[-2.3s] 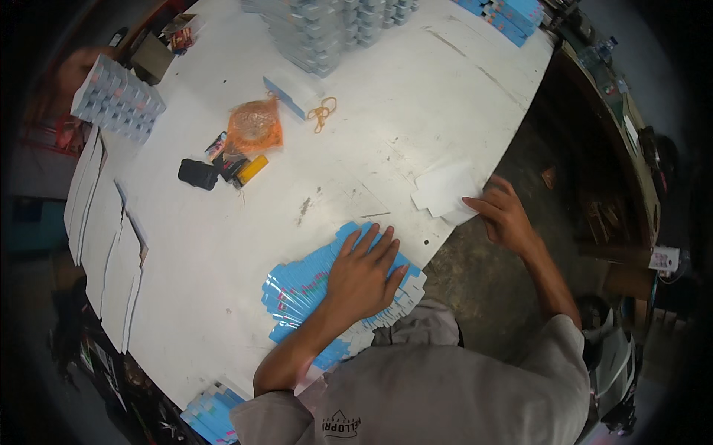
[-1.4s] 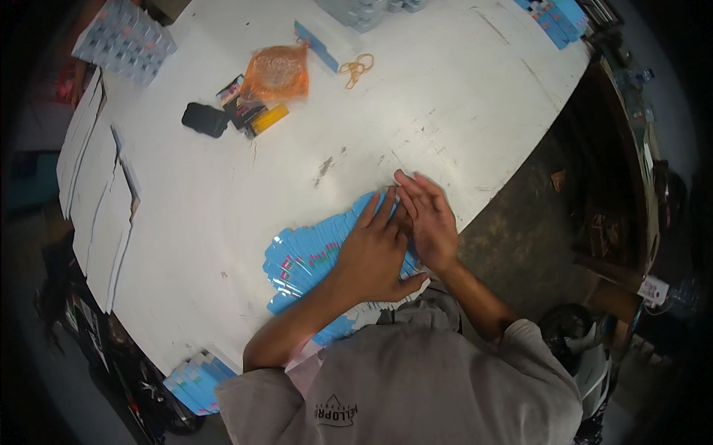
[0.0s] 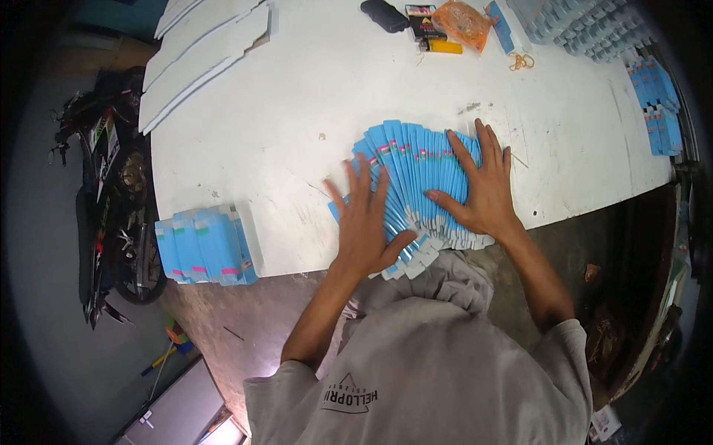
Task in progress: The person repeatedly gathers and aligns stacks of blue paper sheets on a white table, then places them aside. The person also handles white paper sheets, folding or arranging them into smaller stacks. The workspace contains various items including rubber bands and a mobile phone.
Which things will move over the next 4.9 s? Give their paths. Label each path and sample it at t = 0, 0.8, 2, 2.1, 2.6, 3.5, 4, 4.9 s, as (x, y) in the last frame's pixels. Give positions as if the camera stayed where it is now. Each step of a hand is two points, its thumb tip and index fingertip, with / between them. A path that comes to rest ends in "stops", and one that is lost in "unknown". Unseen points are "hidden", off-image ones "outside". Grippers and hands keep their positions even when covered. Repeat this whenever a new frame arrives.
stack of blue paper sheets: (414, 191) (448, 144) (435, 198) (435, 199) (445, 187) (430, 194) (413, 171) (416, 180)
left hand: (419, 228)/(382, 166) (465, 190)/(414, 147) (430, 243)/(427, 175) (433, 243)/(428, 174) (405, 138)/(415, 163) (402, 144)/(407, 137) (385, 153)/(356, 103) (380, 198)/(359, 132)
right hand: (430, 195)/(450, 133) (494, 161)/(488, 121) (446, 218)/(463, 143) (446, 220)/(464, 145) (384, 241)/(398, 169) (494, 149)/(459, 129) (466, 143)/(462, 102) (473, 181)/(467, 120)

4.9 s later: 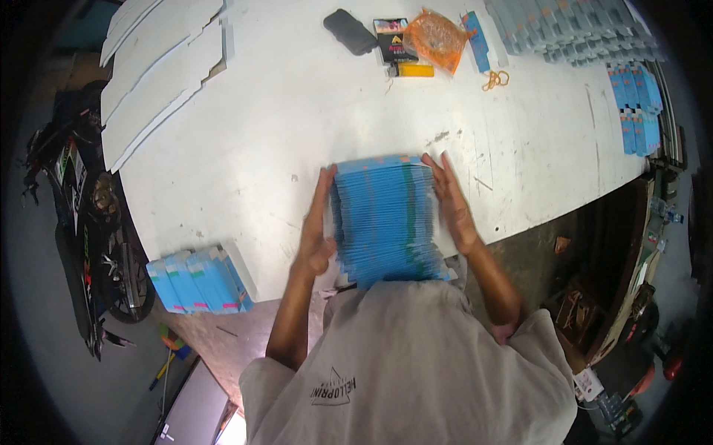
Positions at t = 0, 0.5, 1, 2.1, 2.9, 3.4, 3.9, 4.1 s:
stack of blue paper sheets: (385, 220) (388, 214) (390, 216) (391, 212) (388, 208) (391, 201) stops
left hand: (354, 244)/(328, 169) (364, 232)/(326, 163) (368, 187)/(338, 154) (368, 183)/(343, 149) stops
right hand: (437, 224)/(434, 149) (447, 222)/(433, 148) (428, 193)/(424, 154) (418, 194)/(413, 141) (416, 194)/(407, 135) (430, 186)/(438, 147) (420, 199)/(427, 186) (417, 202)/(422, 187)

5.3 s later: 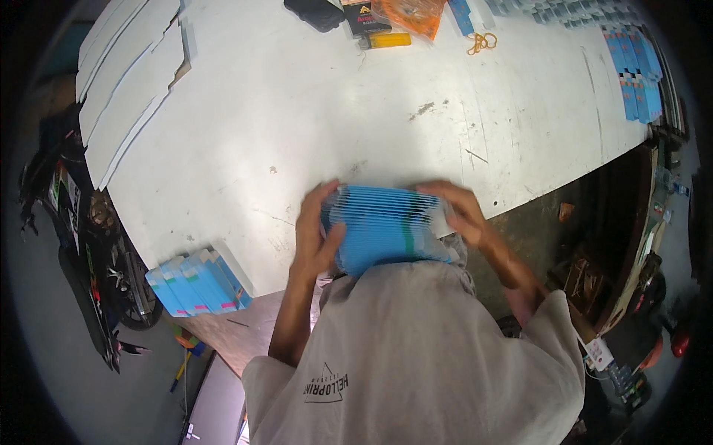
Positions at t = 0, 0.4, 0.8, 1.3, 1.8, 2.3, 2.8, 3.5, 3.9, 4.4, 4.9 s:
stack of blue paper sheets: (385, 227) (386, 211) (386, 206) (384, 207) (379, 214) (390, 226) (397, 227) (376, 197) (367, 178) (372, 187) (370, 188)
left hand: (349, 223)/(327, 176) (377, 247)/(320, 171) (370, 246)/(313, 166) (356, 237)/(312, 165) (342, 205)/(319, 152) (360, 259)/(341, 202) (366, 265)/(346, 209) (357, 227)/(319, 181) (345, 210)/(305, 160) (364, 229)/(309, 162) (363, 214)/(357, 160)
right hand: (443, 219)/(417, 183) (439, 236)/(428, 156) (450, 225)/(431, 140) (460, 214)/(428, 155) (446, 181)/(408, 169) (434, 261)/(418, 197) (431, 256)/(441, 190) (409, 220)/(425, 153) (393, 213)/(410, 141) (395, 225)/(407, 138) (398, 205)/(370, 152)

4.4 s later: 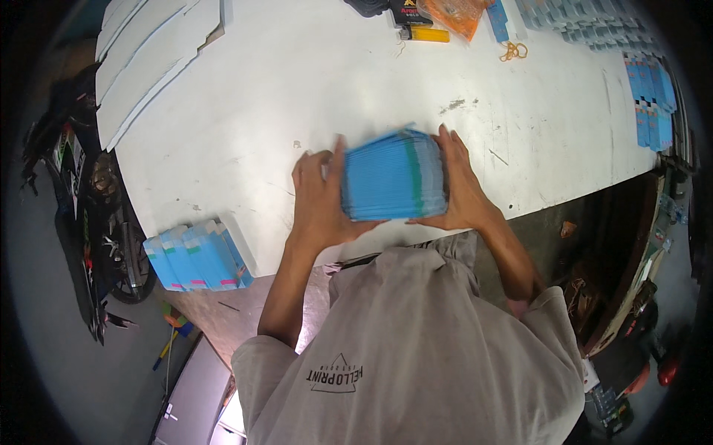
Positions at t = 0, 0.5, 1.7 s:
stack of blue paper sheets: (393, 176) (391, 176) (391, 160)
left hand: (380, 218)/(333, 143) (381, 202)/(382, 147) (384, 189)/(376, 128)
right hand: (412, 216)/(434, 130) (416, 197)/(396, 140) (386, 235)/(407, 167)

